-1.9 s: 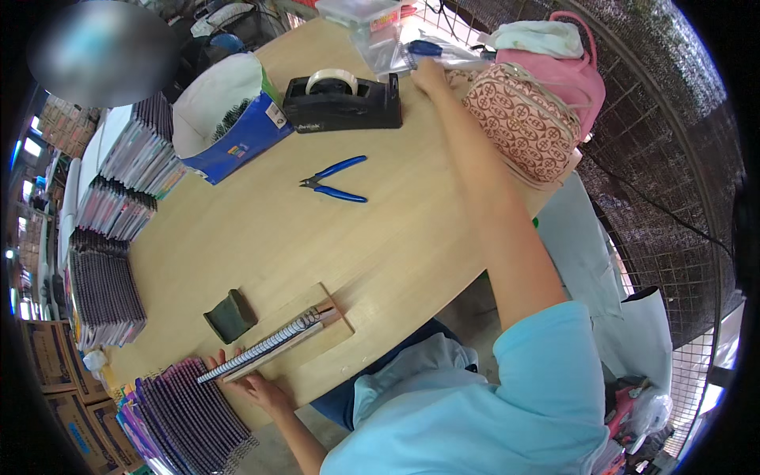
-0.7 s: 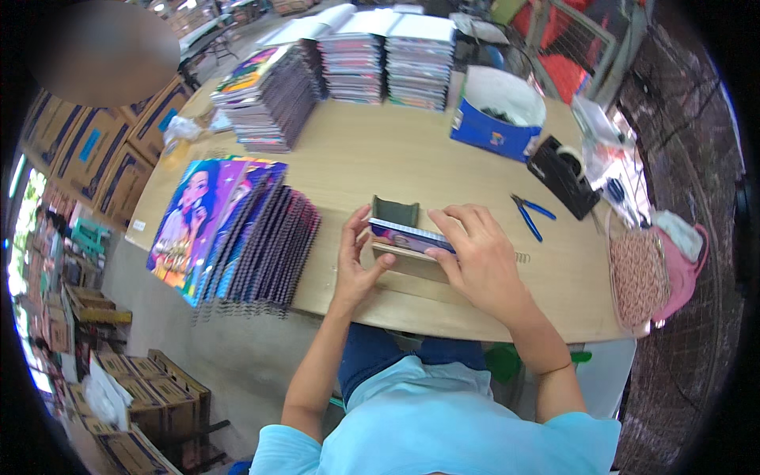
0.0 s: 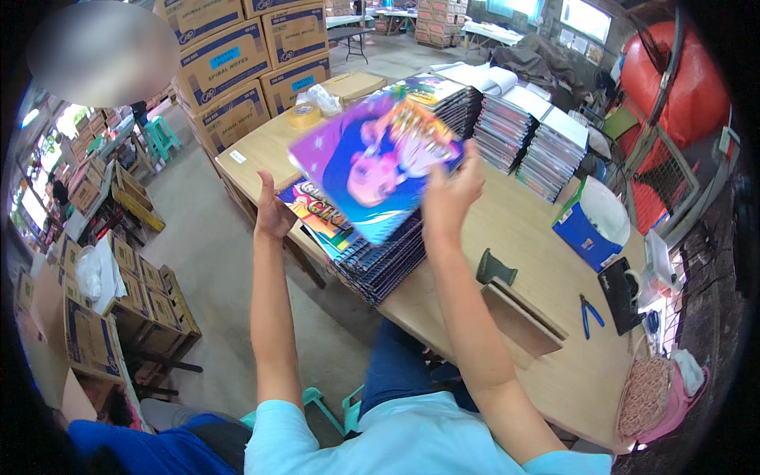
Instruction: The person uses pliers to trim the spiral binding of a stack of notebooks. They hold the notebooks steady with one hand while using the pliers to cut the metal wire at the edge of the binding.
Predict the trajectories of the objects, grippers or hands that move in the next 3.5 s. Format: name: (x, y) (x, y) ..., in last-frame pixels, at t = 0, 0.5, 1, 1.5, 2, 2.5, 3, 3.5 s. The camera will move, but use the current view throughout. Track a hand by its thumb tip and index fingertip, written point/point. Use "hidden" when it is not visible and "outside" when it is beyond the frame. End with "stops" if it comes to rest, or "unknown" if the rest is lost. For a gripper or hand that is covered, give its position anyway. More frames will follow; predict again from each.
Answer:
spiral notebook with cartoon girl cover: (375, 163) (369, 193) (356, 197) (385, 187) (415, 178) (420, 174) (429, 172) (429, 167)
stack of spiral notebooks: (362, 243) (362, 243) (365, 231) (390, 225) (412, 218) (407, 211) (413, 210) (404, 206)
wooden slotted notebook holder: (520, 321) (520, 321) (520, 321) (520, 321) (519, 320) (587, 319) stops
left hand: (260, 169)/(312, 164) (258, 163)/(323, 154) (269, 196)/(300, 184) unknown
right hand: (431, 168)/(475, 146) (415, 195)/(463, 181) (462, 236)/(485, 236) unknown

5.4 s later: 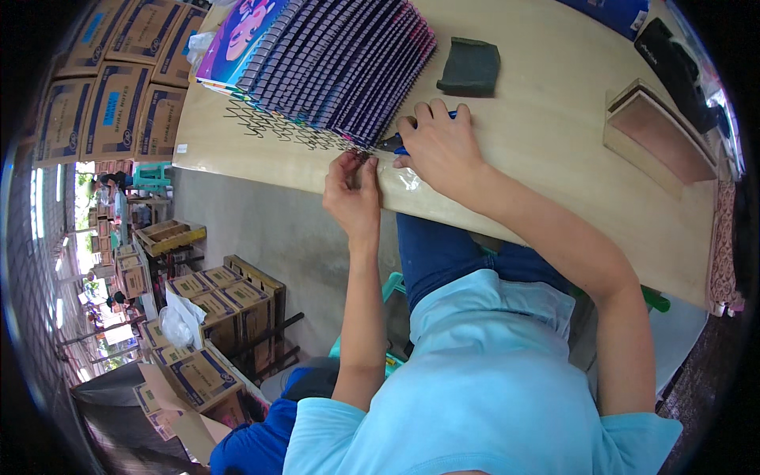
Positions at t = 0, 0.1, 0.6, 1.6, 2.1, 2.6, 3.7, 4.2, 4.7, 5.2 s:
blue-handled cutting pliers: (399, 144) (391, 145) (389, 143) (401, 138) (401, 139) (396, 137) (383, 134) (381, 133) (385, 132) (378, 124)
left hand: (371, 159)/(354, 156) (368, 158)/(353, 154) (364, 157)/(354, 152) (364, 150)/(356, 148) (362, 151)/(352, 146) (360, 150)/(352, 146) (348, 148)/(342, 142) (344, 147)/(338, 140) (339, 150)/(333, 143) (336, 144)/(331, 138)
right hand: (402, 165)/(410, 128) (401, 165)/(411, 129) (396, 156)/(406, 127) (401, 154)/(419, 125) (403, 154)/(420, 130) (398, 153)/(414, 122) (387, 148)/(401, 119) (383, 148)/(399, 118) (391, 143)/(403, 119) (380, 138)/(395, 108)

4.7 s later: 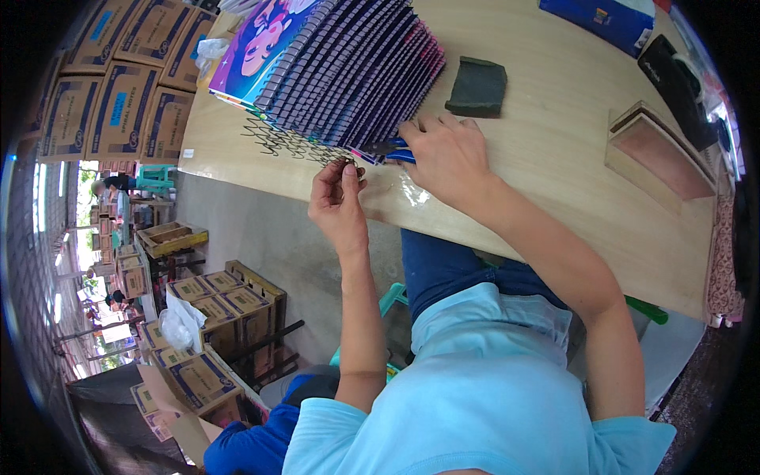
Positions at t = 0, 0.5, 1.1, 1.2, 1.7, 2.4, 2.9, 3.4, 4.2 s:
blue-handled cutting pliers: (394, 150) (388, 142) (382, 145) (379, 146) (369, 144) (375, 145) (366, 137) (369, 122) (368, 121)
left hand: (349, 165)/(343, 158) (347, 160)/(341, 153) (342, 162)/(336, 154) (341, 160)/(335, 152) (334, 160)/(326, 152) (329, 162)/(322, 153) (322, 156)/(313, 148) (316, 144)/(312, 140) (316, 144)/(315, 142)
right hand: (400, 160)/(412, 136) (390, 155)/(405, 126) (385, 156)/(399, 125) (385, 160)/(399, 130) (375, 156)/(390, 129) (389, 154)/(394, 129) (374, 144)/(386, 119) (384, 129)/(389, 107) (370, 137)/(386, 106)

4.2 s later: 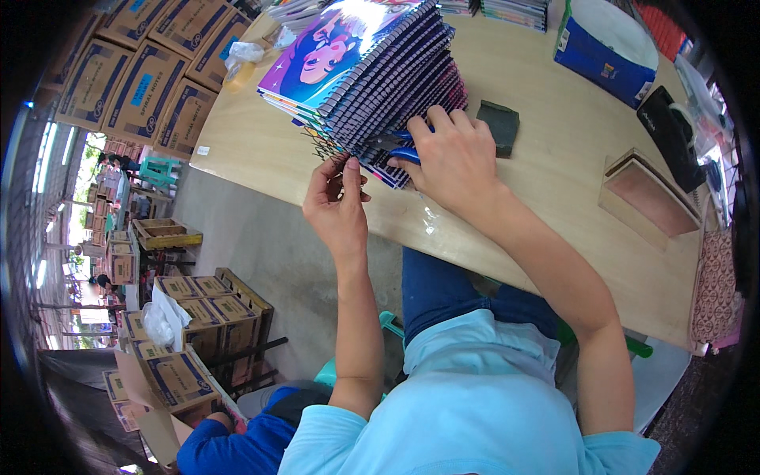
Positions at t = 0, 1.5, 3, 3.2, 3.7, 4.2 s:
blue-handled cutting pliers: (400, 146) (554, 143) (389, 138) (393, 137) (393, 132) (397, 131)
left hand: (352, 159)/(349, 157) (470, 185)/(433, 154) (344, 150)/(337, 141) (340, 150)/(334, 145) (338, 143)/(325, 137) (336, 143)/(325, 140)
right hand: (400, 160)/(418, 135) (530, 153)/(548, 122) (387, 154)/(411, 123) (388, 154)/(415, 123) (387, 150)/(414, 115) (391, 148)/(417, 116)

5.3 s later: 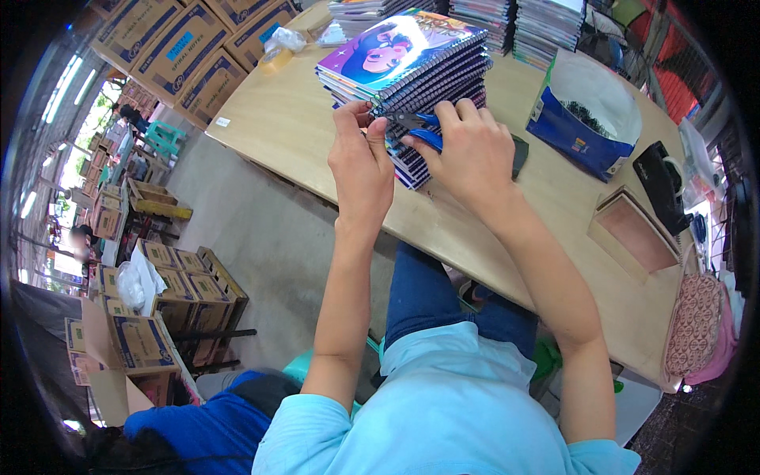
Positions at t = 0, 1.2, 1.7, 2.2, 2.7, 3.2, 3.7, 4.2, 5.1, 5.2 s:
blue-handled cutting pliers: (423, 129) (423, 123) (418, 113) (470, 100) (648, 238) (453, 148) (421, 135) (420, 141) (421, 149) (415, 147)
left hand: (376, 115)/(362, 107) (366, 109)/(360, 111) (367, 111)/(360, 112) (354, 118)/(366, 118) (607, 117)/(598, 76) (425, 86)/(433, 46) (432, 83)/(439, 48) (425, 92)/(440, 48) (414, 95)/(440, 45) (414, 96)/(441, 46)
right hand: (417, 139)/(443, 121) (431, 137)/(446, 121) (411, 128)/(441, 111) (448, 113)/(475, 105) (673, 242)/(649, 192) (440, 171)/(465, 137) (412, 150)/(436, 120) (410, 153)/(435, 132) (408, 160)/(429, 147) (407, 158)/(431, 141)

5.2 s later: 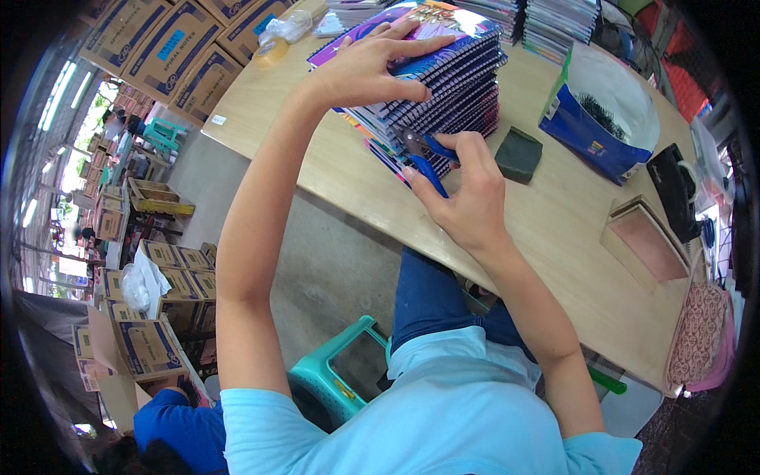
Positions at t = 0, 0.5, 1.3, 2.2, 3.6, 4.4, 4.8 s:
blue-handled cutting pliers: (424, 156) (423, 161) (428, 159) (424, 167) (434, 210) (428, 184) (437, 187)
right hand: (416, 168)/(442, 148) (413, 171)/(439, 153) (419, 170)/(433, 167) (420, 177)/(432, 175) (425, 194)/(426, 198) (422, 195)/(441, 183) (425, 188)/(438, 181)

